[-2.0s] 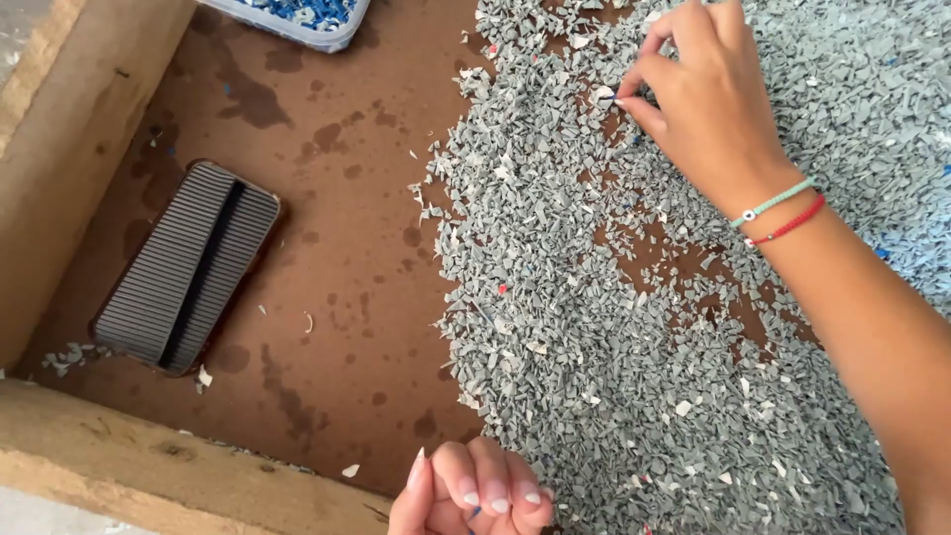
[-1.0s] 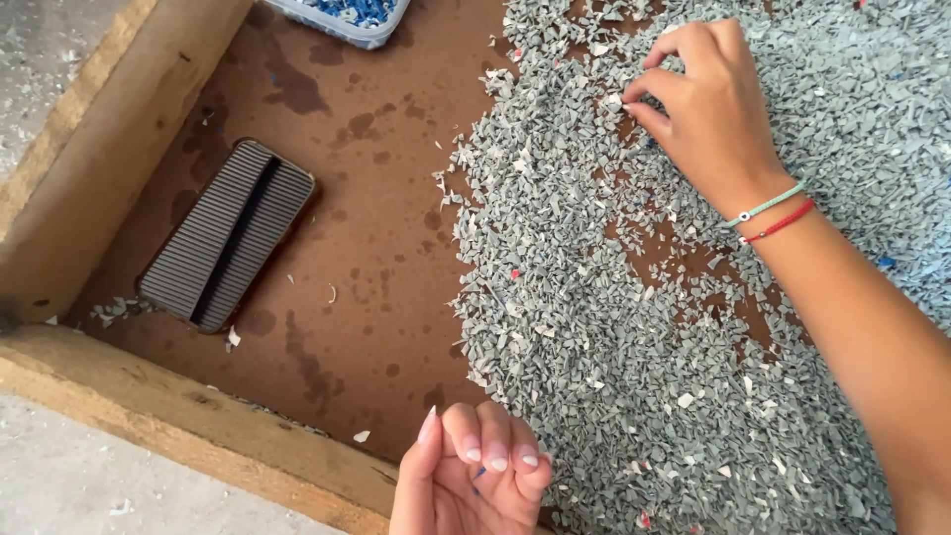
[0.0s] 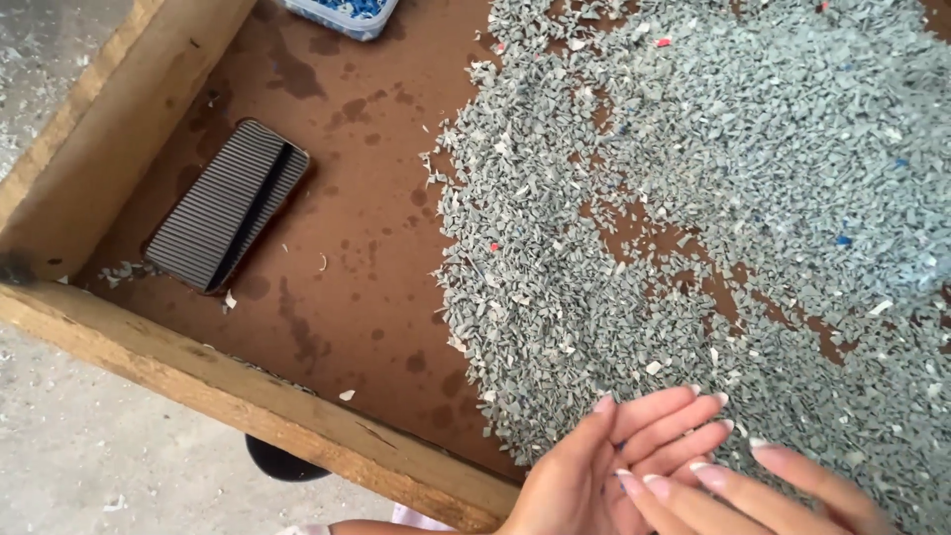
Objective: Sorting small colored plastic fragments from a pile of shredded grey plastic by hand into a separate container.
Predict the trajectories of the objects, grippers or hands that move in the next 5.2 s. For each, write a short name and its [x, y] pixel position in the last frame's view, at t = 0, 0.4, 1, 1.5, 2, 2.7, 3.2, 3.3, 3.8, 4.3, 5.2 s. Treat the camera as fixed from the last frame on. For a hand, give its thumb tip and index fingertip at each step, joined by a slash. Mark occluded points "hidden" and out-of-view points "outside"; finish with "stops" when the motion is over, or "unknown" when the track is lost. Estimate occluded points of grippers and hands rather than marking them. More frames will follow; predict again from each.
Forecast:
handful of blue and white plastic fragments: [618, 447] [528, 432] [511, 440] [512, 425] [592, 452] [497, 419] [491, 415] [489, 418] [478, 418] [483, 419] [489, 421]
pile of shredded grey plastic: [691, 245] [691, 245] [691, 245] [691, 245] [691, 245] [670, 242] [686, 258] [685, 263] [692, 263] [692, 267] [673, 276]
left hand: [611, 400]/[690, 397] [534, 359]/[598, 346] [508, 370]/[574, 372] [503, 354]/[570, 327] [600, 383]/[668, 381] [479, 362]/[533, 351] [467, 361]/[515, 352] [463, 364]/[508, 356] [448, 369]/[477, 375] [453, 368]/[480, 378] [461, 371]/[489, 388]
right hand: [678, 508]/[646, 483] [666, 274]/[684, 232] [619, 132]/[620, 121] [659, 194]/[680, 168] [621, 450]/[623, 443] [540, 267]/[545, 163] [683, 426]/[633, 308] [702, 371]/[668, 267] [637, 345]/[603, 235] [700, 340]/[674, 240] [664, 194]/[675, 190]

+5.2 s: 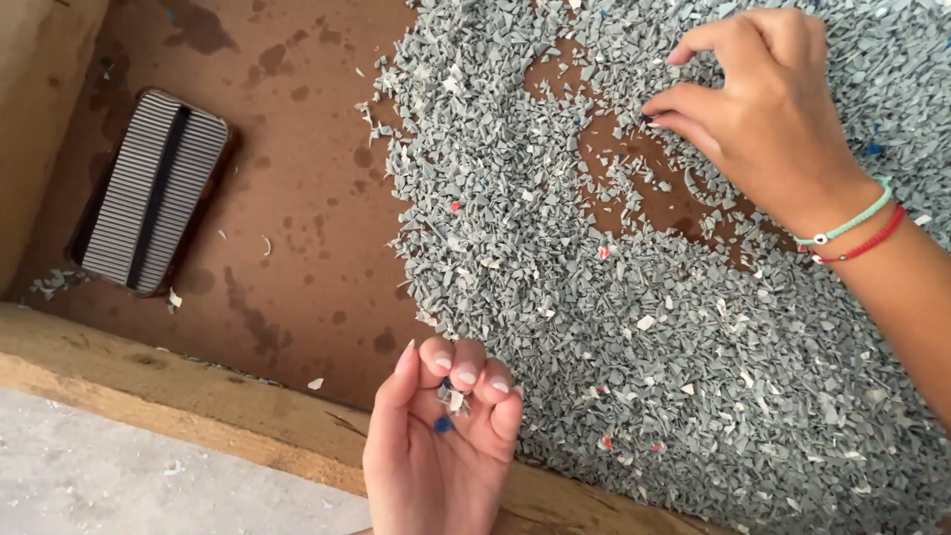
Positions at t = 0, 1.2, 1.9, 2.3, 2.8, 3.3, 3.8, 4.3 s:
handful of blue and white plastic fragments: [449, 410] [447, 415] [448, 419] [447, 418] [448, 419] [471, 401] [666, 465] [635, 456]
left hand: [415, 358]/[444, 375] [417, 359]/[441, 388] [416, 362]/[440, 392] [417, 363]/[438, 394] [416, 362]/[439, 396] [446, 348]/[501, 309] [677, 392]/[767, 398] [639, 384]/[725, 392]
right hand: [649, 116]/[661, 110] [646, 120]/[661, 121] [656, 115]/[673, 108] [648, 127]/[667, 120] [645, 129]/[665, 124] [661, 162]/[690, 134] [734, 507]/[744, 515] [663, 464]/[721, 481]

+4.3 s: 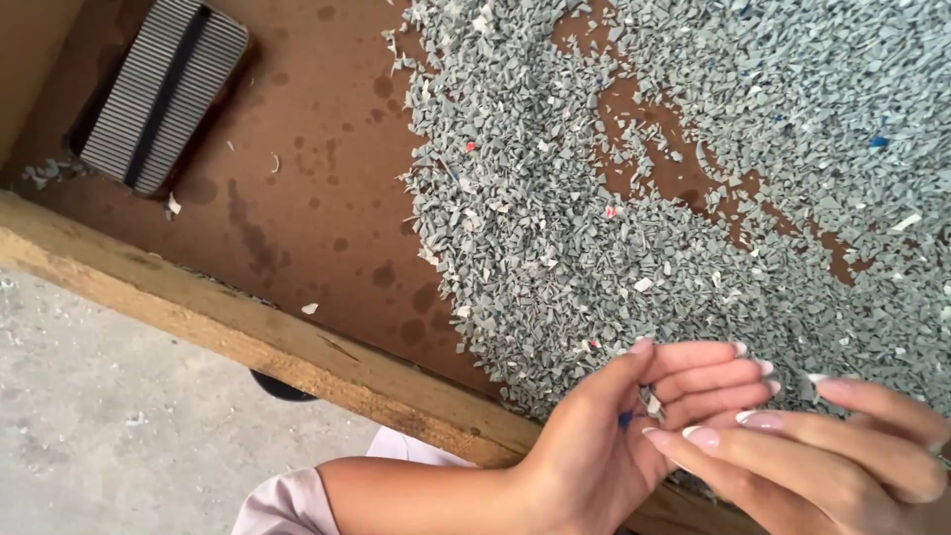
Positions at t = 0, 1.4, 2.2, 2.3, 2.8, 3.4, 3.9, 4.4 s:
handful of blue and white plastic fragments: [639, 412] [537, 350] [599, 384] [584, 373] hidden hidden hidden hidden
left hand: [651, 342]/[735, 356] [518, 287]/[587, 276] [591, 315]/[673, 290] [573, 299]/[649, 267] outside outside outside outside
right hand: [665, 422]/[726, 435] [688, 171]/[701, 156] [675, 396]/[667, 370] [714, 384]/[694, 366] [804, 440]/[830, 367] [865, 433]/[863, 375] outside outside

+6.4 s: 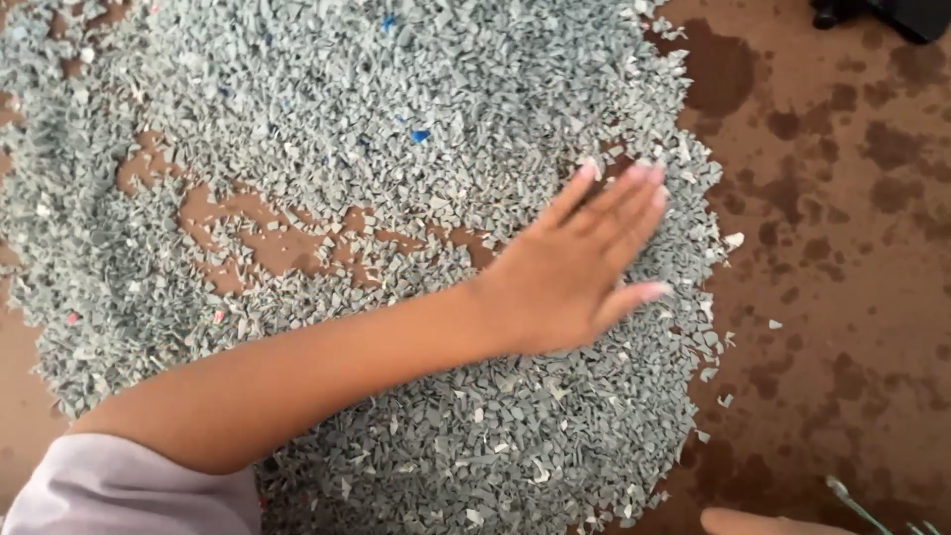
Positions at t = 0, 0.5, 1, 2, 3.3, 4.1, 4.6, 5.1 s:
pile of shredded grey plastic: [364, 238] [362, 248] [371, 250] [359, 246] [344, 265] stops
left hand: [673, 293]/[672, 195] [640, 310]/[647, 194] [641, 391]/[675, 292] outside/[654, 456] outside/[446, 484] [357, 529]/[441, 482] [355, 527]/[437, 489] [355, 504]/[442, 469]

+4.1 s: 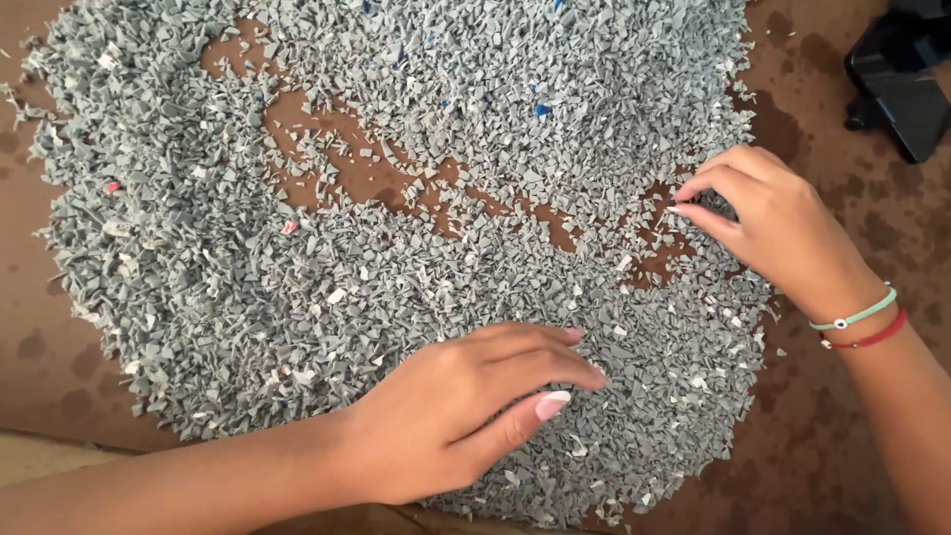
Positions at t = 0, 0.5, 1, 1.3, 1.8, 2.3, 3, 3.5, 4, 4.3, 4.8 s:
left hand: [552, 401]/[597, 385] [546, 400]/[594, 391] [541, 383]/[586, 380] [542, 384]/[584, 381] [543, 384]/[585, 383] [538, 367]/[582, 374] [517, 353]/[589, 395] [480, 379]/[551, 387] [482, 453]/[540, 483] [487, 415]/[572, 441] [492, 372]/[577, 444]
right hand: [682, 213]/[688, 200] [685, 211]/[687, 202] [686, 208]/[690, 200] [688, 210]/[690, 202] [685, 206]/[685, 195] [687, 206]/[686, 197] [540, 442]/[533, 417] [751, 304]/[708, 287] [634, 265]/[624, 249] [633, 258]/[626, 245] [633, 261]/[632, 251]

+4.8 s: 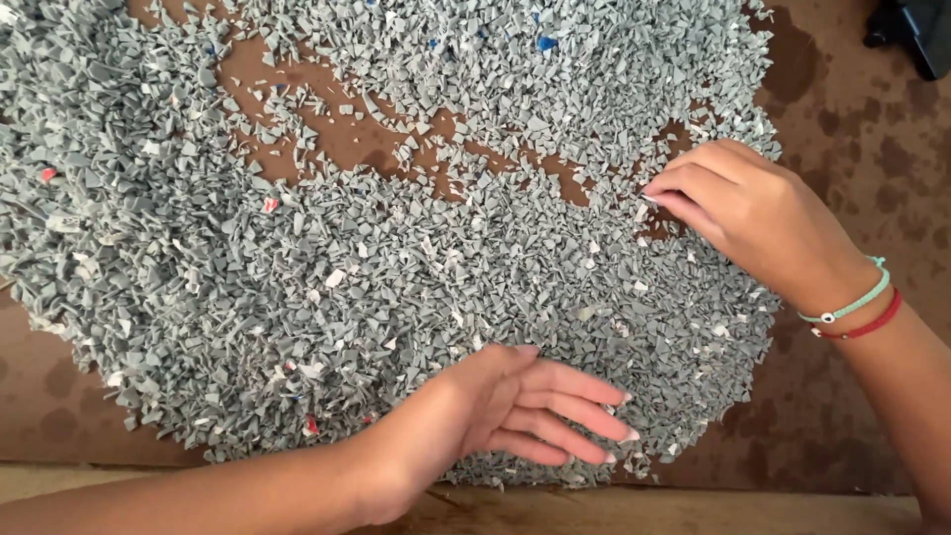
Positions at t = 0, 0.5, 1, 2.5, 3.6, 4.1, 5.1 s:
pile of shredded grey plastic: [404, 171] [404, 171] [404, 171] [401, 167] [386, 145] [368, 153] [309, 158]
tiny blue plastic fragment: hidden hidden hidden hidden [346, 237] [339, 249] [318, 252]
left hand: [530, 341]/[624, 406] [527, 333]/[618, 397] [543, 348]/[602, 396] [310, 169]/[444, 160] [294, 153]/[435, 144] [279, 157]/[430, 147] [257, 156]/[420, 150]
right hand: [659, 206]/[658, 194] [665, 206]/[665, 192] [572, 482]/[558, 443] [654, 312]/[595, 185] [605, 338]/[525, 219] [622, 321]/[558, 199] [573, 219]/[544, 144]

